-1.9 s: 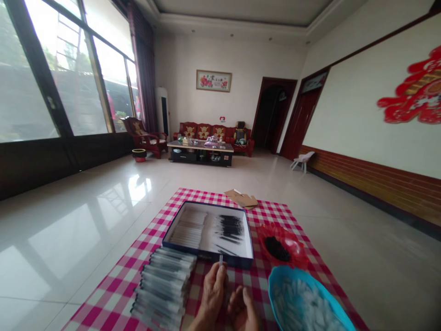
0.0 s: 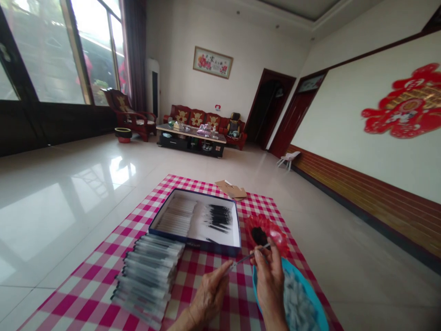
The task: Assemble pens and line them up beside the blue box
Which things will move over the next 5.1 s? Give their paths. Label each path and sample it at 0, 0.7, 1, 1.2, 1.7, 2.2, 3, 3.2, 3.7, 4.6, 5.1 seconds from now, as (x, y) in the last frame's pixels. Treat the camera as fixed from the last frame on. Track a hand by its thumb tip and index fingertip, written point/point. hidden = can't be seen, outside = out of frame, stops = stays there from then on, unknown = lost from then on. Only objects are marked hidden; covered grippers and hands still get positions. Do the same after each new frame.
clear pen barrel: (232, 265) (232, 270) (230, 269) (229, 268) (228, 266) (228, 266) (228, 267) (228, 267) (230, 264) (229, 268) (219, 268)
black ink refill: (256, 251) (243, 266) (234, 270) hidden hidden hidden hidden hidden hidden hidden hidden
small black pen end plug: hidden hidden hidden hidden hidden hidden hidden (258, 234) (235, 262) (232, 268) hidden
left hand: (225, 280)/(232, 263) (225, 276)/(233, 267) (224, 275)/(230, 265) (223, 276)/(229, 266) (222, 273)/(227, 263) stops
right hand: (259, 250)/(269, 239) (250, 266)/(249, 258) (239, 268)/(238, 266) (236, 271)/(232, 270) (237, 272)/(232, 263) (266, 237)/(260, 234) (258, 231)/(257, 232) (261, 229)/(256, 228) (239, 262)/(234, 257) (235, 270)/(230, 264) (234, 267)/(229, 273)

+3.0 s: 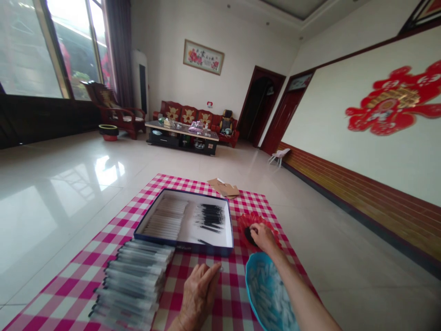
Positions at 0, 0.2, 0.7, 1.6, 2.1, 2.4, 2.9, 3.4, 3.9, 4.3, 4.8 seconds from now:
clear pen barrel: (220, 269) (220, 269) (222, 266) (220, 270) (211, 271) (211, 271) (210, 274) stops
small black pen end plug: hidden (250, 233) (227, 264) (224, 270) hidden hidden hidden hidden hidden hidden hidden
left hand: (213, 275)/(220, 265) (213, 275)/(220, 265) (212, 275)/(219, 264) (214, 276)/(221, 268) (214, 274)/(220, 268) (212, 272)/(218, 269) (213, 277)/(218, 277) (214, 277)/(217, 278) (214, 279)/(218, 277) (214, 278)/(219, 274) (214, 279)/(217, 282)
right hand: (250, 229)/(249, 230) (253, 228)/(248, 227) (230, 264)/(226, 258) (227, 272)/(222, 266) (226, 269)/(221, 275) (226, 271)/(220, 269) (225, 272)/(221, 282) (227, 270)/(221, 279) (226, 270)/(220, 279) (226, 272)/(221, 278) (226, 271)/(221, 284)

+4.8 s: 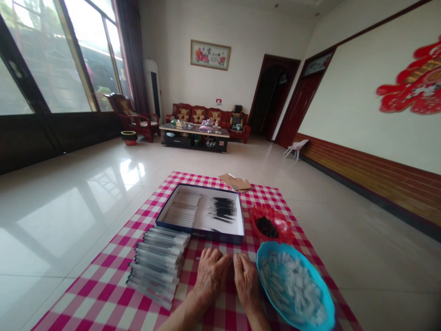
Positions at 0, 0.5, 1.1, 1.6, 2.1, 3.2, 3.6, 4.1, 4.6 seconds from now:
clear pen barrel: (222, 259) (219, 252) (213, 239) (228, 253) (229, 254) (236, 259) stops
left hand: (227, 262)/(230, 265) (227, 266)/(230, 272) (216, 246)/(218, 239) (229, 254)/(233, 259) (231, 257)/(234, 264) (234, 264)/(240, 269) (233, 264)/(240, 268) (232, 260)/(238, 267) (231, 263)/(237, 266)
right hand: (237, 255)/(233, 267) (243, 255)/(235, 264) (221, 265)/(214, 268) (274, 261)/(266, 259) unknown

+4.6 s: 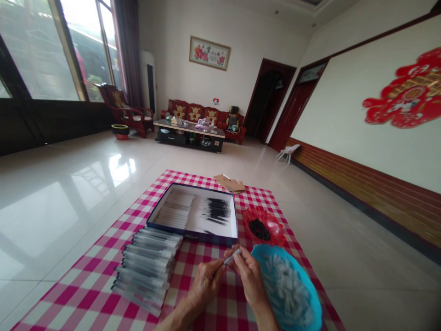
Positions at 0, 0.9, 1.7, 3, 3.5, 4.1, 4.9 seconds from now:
clear pen barrel: (227, 262) (216, 260) hidden hidden hidden hidden hidden
translucent pen cap: (236, 254) (227, 255) hidden hidden hidden hidden hidden
left hand: (224, 266)/(230, 269) (208, 268)/(213, 265) (134, 271)/(146, 264) unknown

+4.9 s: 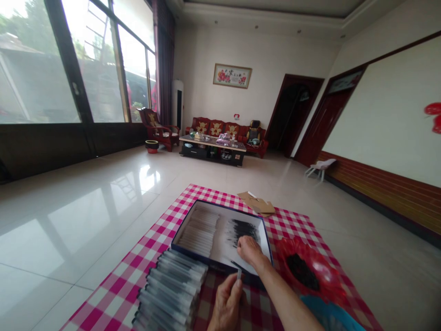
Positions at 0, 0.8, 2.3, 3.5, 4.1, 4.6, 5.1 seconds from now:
clear pen barrel: (238, 275) (252, 290) (257, 297) (261, 304) (263, 306) (252, 298) (254, 298)
black ink refill: hidden (278, 260) (264, 302) (274, 308) (278, 310) hidden hidden
left hand: (241, 280)/(247, 282) (254, 297)/(257, 282) (249, 305)/(256, 290) (252, 313)/(261, 300) (253, 313)/(261, 302) (249, 305)/(254, 293) (249, 303)/(255, 292)

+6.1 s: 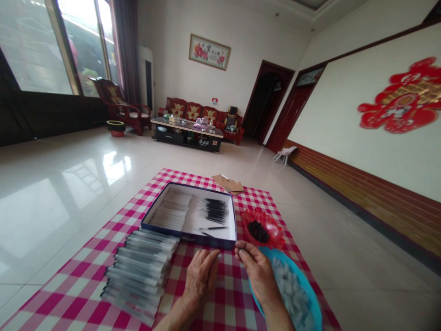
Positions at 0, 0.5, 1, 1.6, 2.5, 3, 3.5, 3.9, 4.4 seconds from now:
clear pen barrel: (218, 256) (220, 257) (221, 258) (221, 258) (221, 262) (213, 263) (212, 264) (213, 265) (214, 267)
small black pen end plug: (236, 247) (231, 256) (226, 259) (224, 258) (226, 263) hidden hidden hidden hidden
left hand: (214, 261)/(220, 253) (214, 263)/(220, 254) (215, 263)/(221, 255) (216, 263)/(222, 258) (217, 265)/(221, 265) (219, 266)/(222, 268) (219, 267)/(221, 272) stops
right hand: (240, 250)/(238, 243) (235, 256)/(231, 254) (231, 258)/(227, 253) (227, 261)/(222, 254) (228, 263)/(225, 260) (228, 260)/(224, 270) (229, 262)/(224, 271) stops

